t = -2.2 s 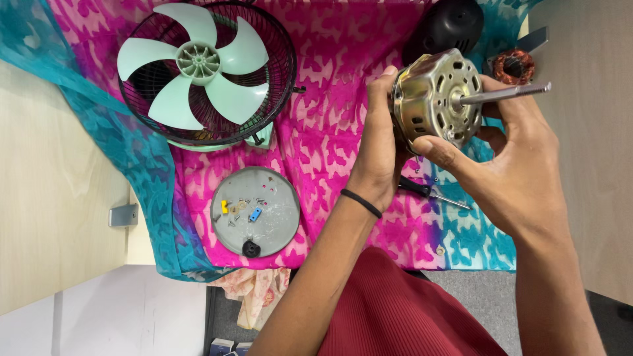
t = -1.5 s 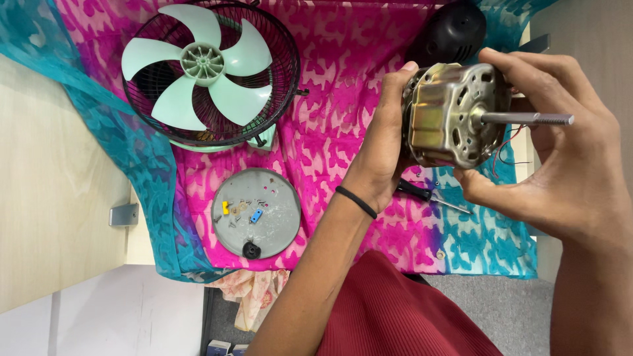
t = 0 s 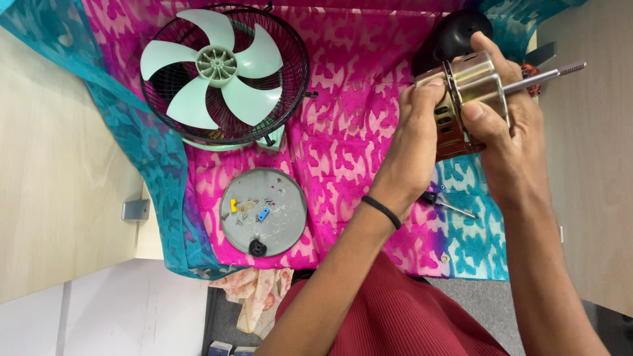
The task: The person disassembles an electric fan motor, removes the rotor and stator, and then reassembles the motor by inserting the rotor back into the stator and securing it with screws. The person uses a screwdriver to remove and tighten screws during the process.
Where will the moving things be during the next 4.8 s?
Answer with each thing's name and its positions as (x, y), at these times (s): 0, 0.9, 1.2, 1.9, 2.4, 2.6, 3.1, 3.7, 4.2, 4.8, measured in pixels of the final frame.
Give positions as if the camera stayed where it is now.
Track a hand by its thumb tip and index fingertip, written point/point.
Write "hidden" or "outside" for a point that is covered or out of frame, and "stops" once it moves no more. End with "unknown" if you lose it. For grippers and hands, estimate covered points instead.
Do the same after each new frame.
brass-colored front motor cover: (479, 101) (511, 95) (555, 97) (472, 134) (375, 122) (384, 118) stops
rear motor housing with rotor and shaft: (438, 114) (451, 110) (467, 108) (317, 147) (325, 150) (339, 146) (381, 136) (407, 128) (426, 112) (424, 104)
copper-wound stator with wires: (529, 79) (529, 79) (529, 79) (529, 79) (529, 79) (529, 79) (525, 83) (530, 99) (473, 110) (469, 101)
left hand: (429, 81)/(446, 77) (439, 78)/(460, 75) (452, 71)/(490, 75) (284, 134)/(334, 124) (291, 140)/(340, 126) (301, 136)/(354, 123) (350, 124)/(396, 111) (377, 109)/(415, 106) (406, 89)/(443, 81) (417, 87)/(442, 77)
right hand: (471, 117)/(481, 52) (530, 108)/(496, 59) (590, 128)/(552, 54) (442, 137)/(481, 103) (355, 137)/(370, 97) (427, 104)/(447, 83) (503, 97)/(532, 73) (501, 103)/(534, 57) (457, 117)/(486, 73) (451, 107)/(468, 70)

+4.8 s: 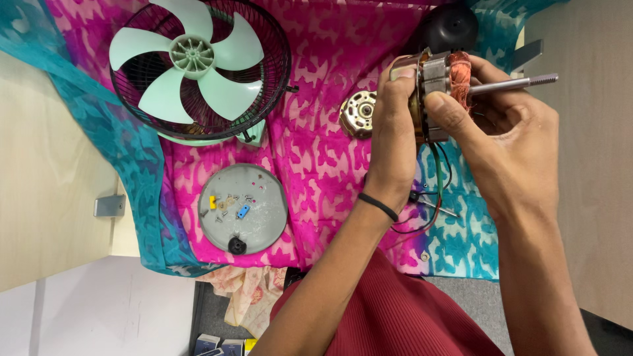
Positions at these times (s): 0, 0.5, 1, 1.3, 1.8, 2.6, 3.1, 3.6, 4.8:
rear motor housing with rotor and shaft: (408, 97) (407, 90) (386, 79) (392, 66) (400, 50) (413, 37) (422, 34) (380, 84) (444, 90)
copper-wound stator with wires: (444, 94) (445, 81) (427, 63) (432, 43) (444, 13) outside outside outside (616, 0)
left hand: (400, 78)/(428, 68) (401, 70)/(428, 63) (366, 51)/(424, 39) (381, 34)/(427, 30) (377, 17)/(421, 17) (400, 5)/(435, 0) outside (347, 52)/(399, 56) (408, 52)/(463, 65)
right hand: (433, 101)/(453, 61) (437, 75)/(449, 57) (432, 131)/outside (412, 91)/(441, 7) (433, 30)/(474, 2) (437, 11)/(456, 2) (457, 7)/(463, 0) outside (561, 17)/outside

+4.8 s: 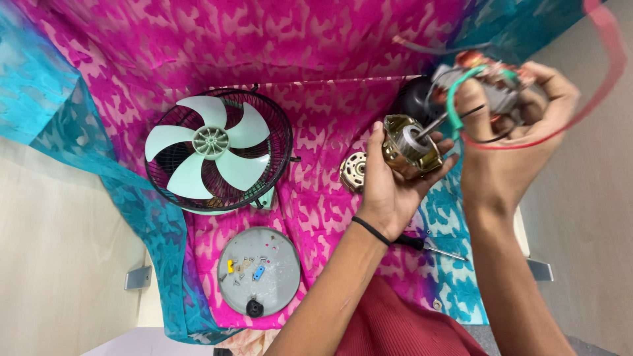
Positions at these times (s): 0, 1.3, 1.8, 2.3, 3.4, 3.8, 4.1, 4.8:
brass-colored front motor cover: (356, 171) (356, 171) (356, 171) (356, 171) (356, 171) (356, 171) (356, 171) (340, 179)
rear motor housing with rotor and shaft: (409, 148) (315, 172) (319, 168) (310, 176) (325, 214) (325, 212) (325, 215) (314, 218)
copper-wound stator with wires: (482, 96) (332, 168) (335, 162) (327, 174) (326, 209) (325, 208) (325, 211) (313, 216)
left hand: (373, 124)/(421, 127) (308, 164)/(323, 149) (311, 150)/(331, 142) (300, 162)/(336, 152) (302, 210)/(314, 206) (292, 212)/(306, 209) (291, 216)/(305, 211) (297, 212)/(268, 186)
right hand: (470, 96)/(528, 72) (330, 195)/(343, 147) (338, 181)/(344, 136) (311, 194)/(333, 139) (335, 204)/(338, 197) (334, 206)/(336, 200) (334, 210)/(341, 213) (340, 193)/(350, 157)

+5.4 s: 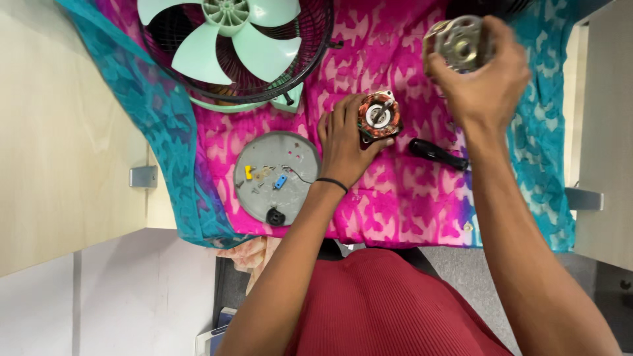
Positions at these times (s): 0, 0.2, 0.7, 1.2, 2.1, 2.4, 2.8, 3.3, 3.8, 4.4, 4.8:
brass-colored front motor cover: (458, 47) (473, 77) (416, 119) (411, 129) (404, 128) (402, 130) (402, 128) (400, 126) (401, 129) (403, 129) (406, 128)
rear motor housing with rotor and shaft: (378, 118) (383, 124) (379, 134) hidden hidden hidden hidden hidden hidden hidden hidden
left hand: (391, 143)/(361, 96) (396, 149)/(371, 100) (385, 155)/(378, 109) (378, 158)/(382, 115) (369, 121)/(371, 119) (368, 120)/(371, 120) (365, 122)/(375, 118) (368, 120)/(375, 122) (369, 118)/(375, 125) (374, 118)/(377, 128) (375, 116)/(373, 134)
right hand: (438, 61)/(488, 20) (460, 112)/(511, 57) (391, 138)/(443, 93) (391, 144)/(436, 109) (382, 144)/(420, 112) (381, 142)/(423, 114) (381, 139)/(424, 113) (375, 139)/(420, 112) (378, 144)/(419, 116) stops

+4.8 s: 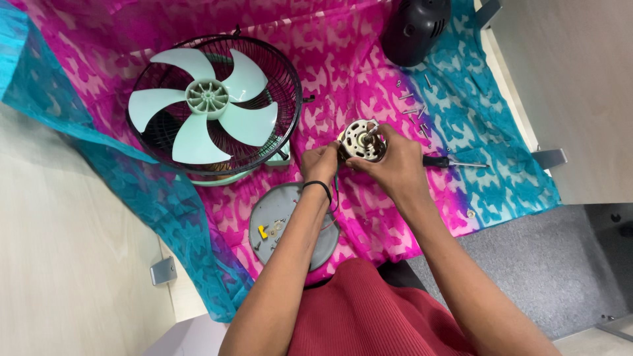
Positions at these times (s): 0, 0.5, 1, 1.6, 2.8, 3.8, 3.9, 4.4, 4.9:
brass-colored front motor cover: (363, 141) (369, 144) (369, 142) (370, 145) (361, 130) (367, 112) (367, 112) (367, 112) (378, 111)
rear motor housing with rotor and shaft: hidden (362, 164) (365, 162) (365, 164) (358, 152) (356, 139) (356, 139) hidden hidden
left hand: (336, 142)/(339, 157) (337, 144)/(341, 151) (338, 147)/(345, 152) (339, 146)/(344, 148) (328, 138)/(335, 143) (328, 115)/(316, 112) (352, 117)/(315, 93) (405, 140)/(377, 68) (390, 127)/(376, 93)
right hand: (350, 164)/(373, 129) (384, 141)/(381, 138) (383, 144)/(383, 142) (383, 147)/(383, 148) (386, 132)/(383, 135) (438, 126)/(437, 121) (436, 130)/(434, 124) (428, 132)/(426, 119) (427, 134)/(429, 126)

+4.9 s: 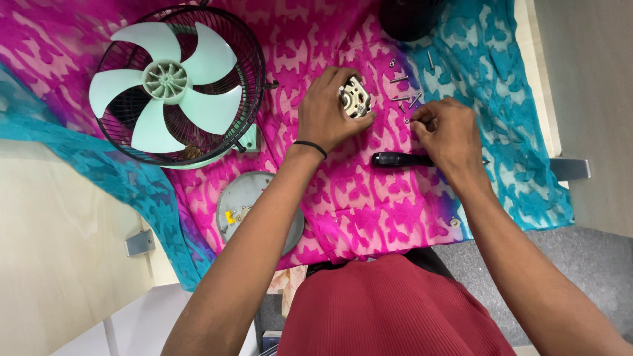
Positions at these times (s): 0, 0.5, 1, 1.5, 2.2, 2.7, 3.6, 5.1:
brass-colored front motor cover: (352, 99) (352, 102) (348, 101) (347, 98) (348, 99) (354, 96) (346, 119) (350, 117)
rear motor housing with rotor and shaft: hidden hidden hidden hidden hidden (342, 120) (368, 102) (361, 125)
long silver screw: (413, 121) (389, 101) (360, 108) hidden hidden hidden hidden hidden
left hand: (369, 116)/(354, 76) (368, 125)/(352, 79) (368, 117)/(349, 78) (367, 118)/(347, 73) (367, 118)/(346, 74) (360, 121)/(361, 64) (360, 140)/(358, 85) (350, 136)/(359, 107)
right hand: (414, 125)/(416, 115) (399, 94)/(401, 88) (368, 112)/(367, 99) (383, 105)/(381, 99) (370, 105)/(366, 109) (373, 99)/(369, 105) (370, 114)/(377, 101) (416, 137)/(418, 127)

